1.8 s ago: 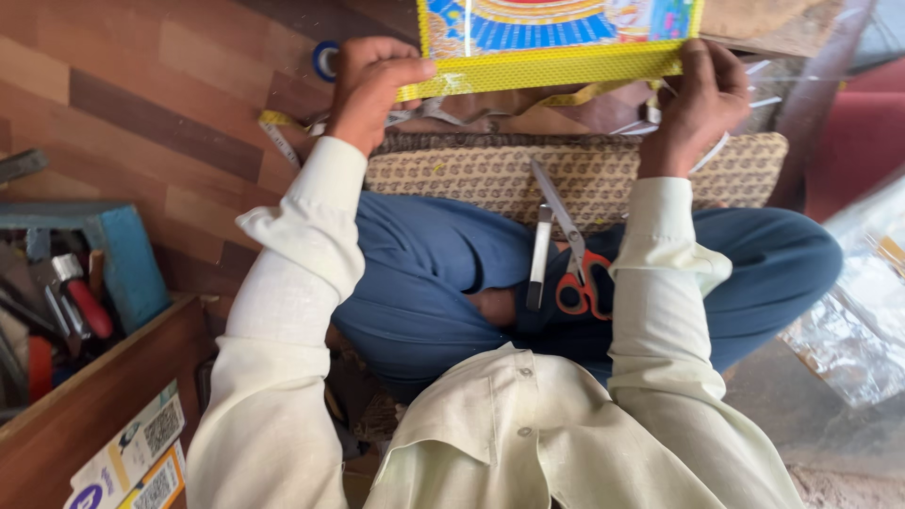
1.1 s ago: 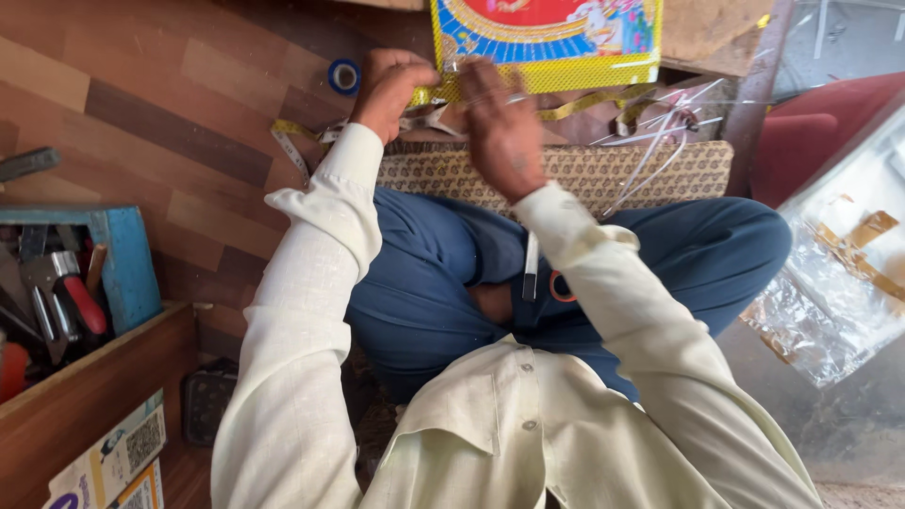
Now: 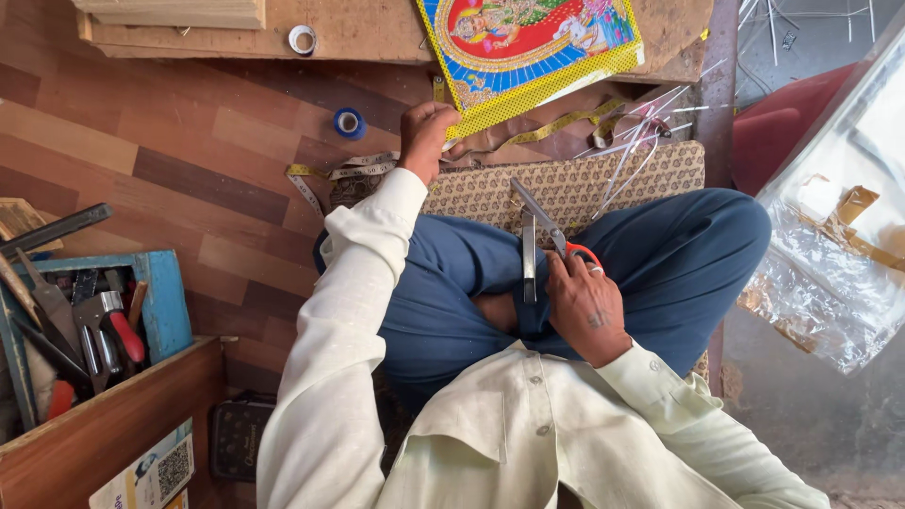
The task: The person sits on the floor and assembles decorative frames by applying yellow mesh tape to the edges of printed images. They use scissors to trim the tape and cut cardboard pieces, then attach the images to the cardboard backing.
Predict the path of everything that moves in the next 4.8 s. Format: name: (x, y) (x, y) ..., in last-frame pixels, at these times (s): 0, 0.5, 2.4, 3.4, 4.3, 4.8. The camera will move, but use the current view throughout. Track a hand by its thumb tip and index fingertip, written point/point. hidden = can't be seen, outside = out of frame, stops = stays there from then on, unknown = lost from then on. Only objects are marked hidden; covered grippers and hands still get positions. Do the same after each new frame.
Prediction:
deity picture with yellow taped border: (529, 35) (537, 23) (546, 38) (593, 47) (502, 88) (509, 104)
orange-handled scissors: (557, 238) (548, 250) (526, 209) (522, 200) stops
left hand: (456, 112)/(456, 114) (471, 108)/(471, 110) (390, 33)/(382, 13) (474, 55)/outside (404, 63)/(407, 62) (406, 67)/(401, 90)
right hand: (551, 285)/(551, 256) (563, 258)/(569, 229) (537, 172)/(538, 150) (680, 106)/(684, 86) (608, 42)/(611, 50) (624, 48)/(630, 62)

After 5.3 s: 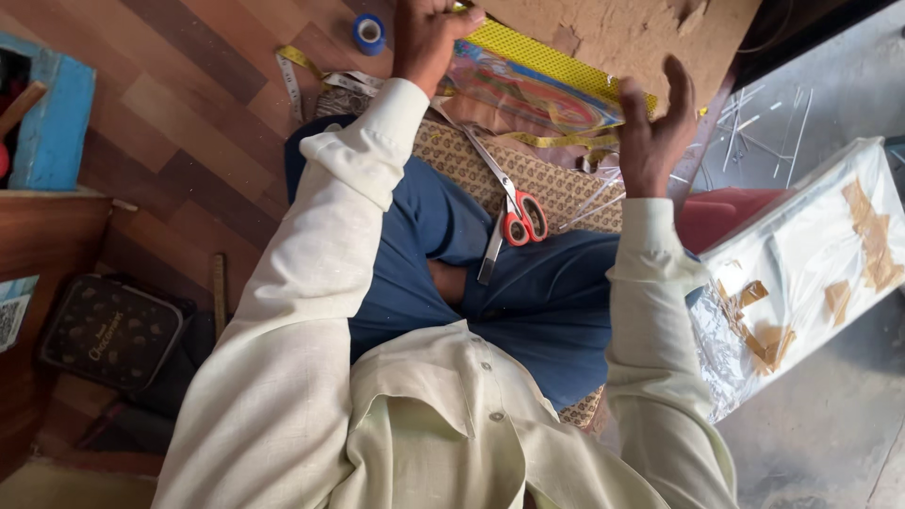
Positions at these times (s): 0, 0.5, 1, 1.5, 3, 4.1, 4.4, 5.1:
deity picture with yellow taped border: (534, 93) (532, 89) (531, 91) (523, 88) (525, 104) (552, 78) (558, 123) (556, 190)
left hand: (479, 9)/(444, 24) (488, 12)/(456, 34) (481, 21)/(472, 16) (454, 3)/outside (501, 77)/(518, 61) outside outside (479, 33)/(471, 75)
right hand: (625, 83)/(669, 59) (574, 59)/(587, 61) (569, 54)/(581, 65) (555, 56)/(568, 69) (539, 76)/(546, 59) (671, 66)/(676, 56) (726, 85)/(720, 69) (582, 127)/(676, 93)

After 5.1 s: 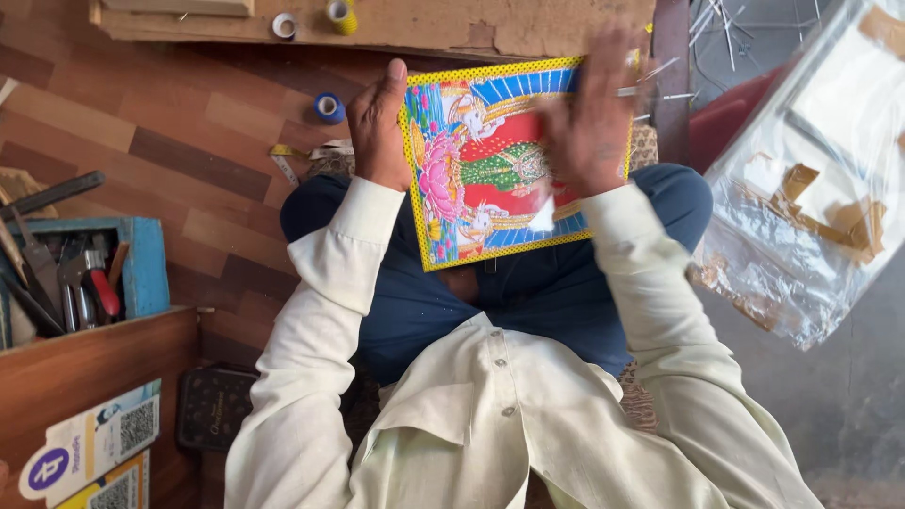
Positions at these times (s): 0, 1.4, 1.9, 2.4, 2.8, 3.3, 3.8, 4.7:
deity picture with yellow taped border: (509, 165) (490, 165) (483, 155) (499, 145) (500, 133) (515, 28) outside outside
left hand: (393, 69)/(407, 104) (361, 92)/(382, 95) (344, 82)/(364, 87) (364, 82)/(376, 90) (371, 105)/(377, 108) (346, 20)/outside (383, 21)/outside (372, 62)/(364, 23)
right hand: (531, 101)/(601, 29) (600, 157)/(607, 132) (604, 143)/(599, 137) (608, 119)/(600, 131) (607, 88)/(591, 91) (622, 86)/(609, 79) (547, 32)/outside (522, 54)/(525, 23)

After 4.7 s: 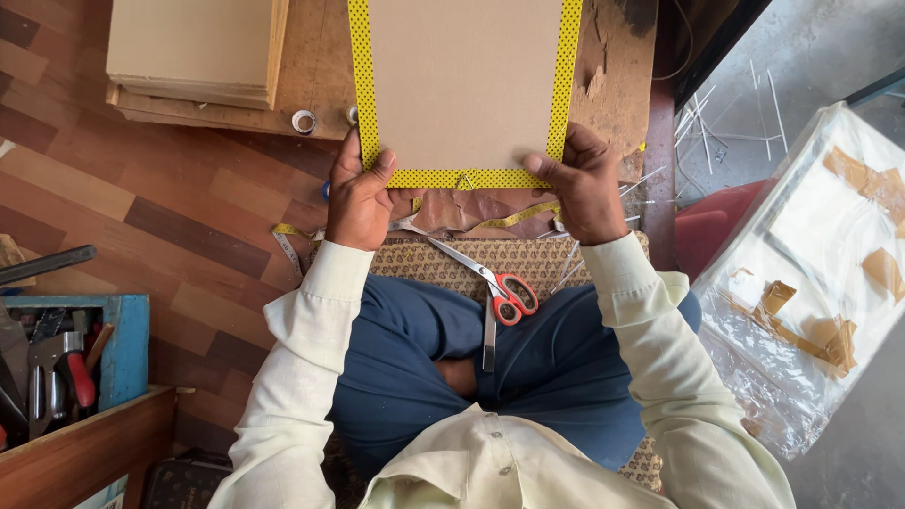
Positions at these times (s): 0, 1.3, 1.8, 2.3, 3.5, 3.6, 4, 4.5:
deity picture with yellow taped border: (464, 78) hidden hidden outside hidden hidden hidden hidden
plain cardboard sheet: (191, 40) (191, 40) (191, 40) (191, 40) (174, 65) (170, 61) (175, 17) (453, 95)

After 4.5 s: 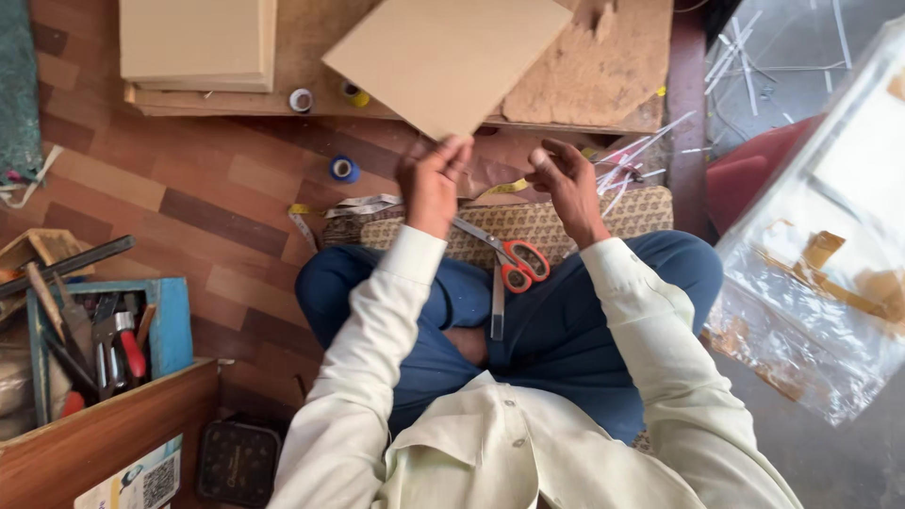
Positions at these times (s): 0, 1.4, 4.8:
orange-handled scissors: (498, 246) (498, 246) (589, 113)
plain cardboard sheet: (450, 54) (516, 120) (523, 31)
left hand: (450, 142)/(444, 130) (451, 165)/(436, 126) outside
right hand: (538, 154)/(542, 142) (538, 168)/(536, 161) (563, 170)/(596, 109)

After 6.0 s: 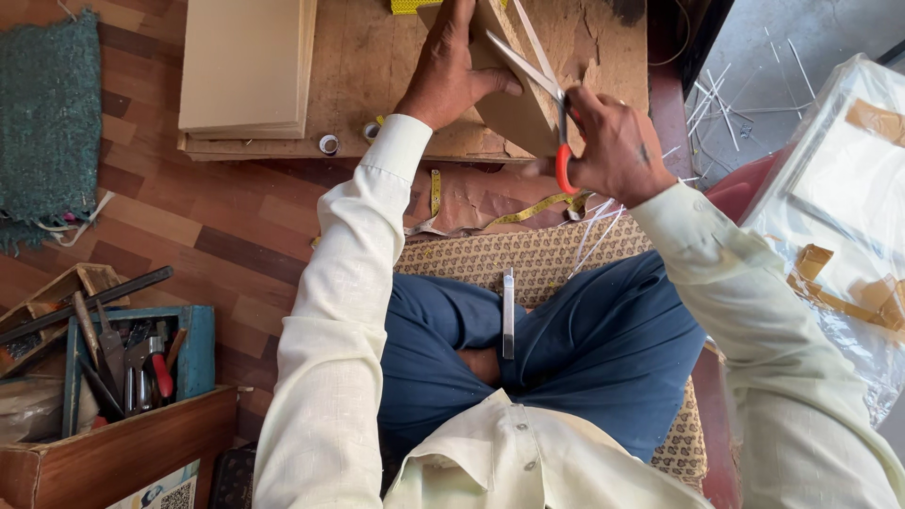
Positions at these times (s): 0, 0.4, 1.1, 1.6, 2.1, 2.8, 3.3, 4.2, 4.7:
orange-handled scissors: (559, 96) (558, 84) (621, 71) (621, 123) (510, 252) (513, 254) (507, 262) stops
plain cardboard sheet: (512, 82) (516, 80) (527, 80) (511, 111) (481, 181) (484, 129) (487, 151) (467, 145) (467, 145)
left hand: (516, 89)/outside (528, 90)/outside (557, 98)/(558, 9) (532, 110)/(470, 59) (497, 239)/(483, 220) (442, 140)/(448, 133) (474, 228)/(444, 206) (484, 269)/(477, 248) (402, 326)/(374, 304)
right hand: (533, 173)/(574, 112) (541, 146)/(572, 101) (581, 118)/(613, 67) (582, 165)/(616, 124) (499, 295)/(509, 250) (543, 269)/(528, 247) (555, 209)/(568, 175) (609, 307)/(613, 301) (673, 278)/(711, 257)

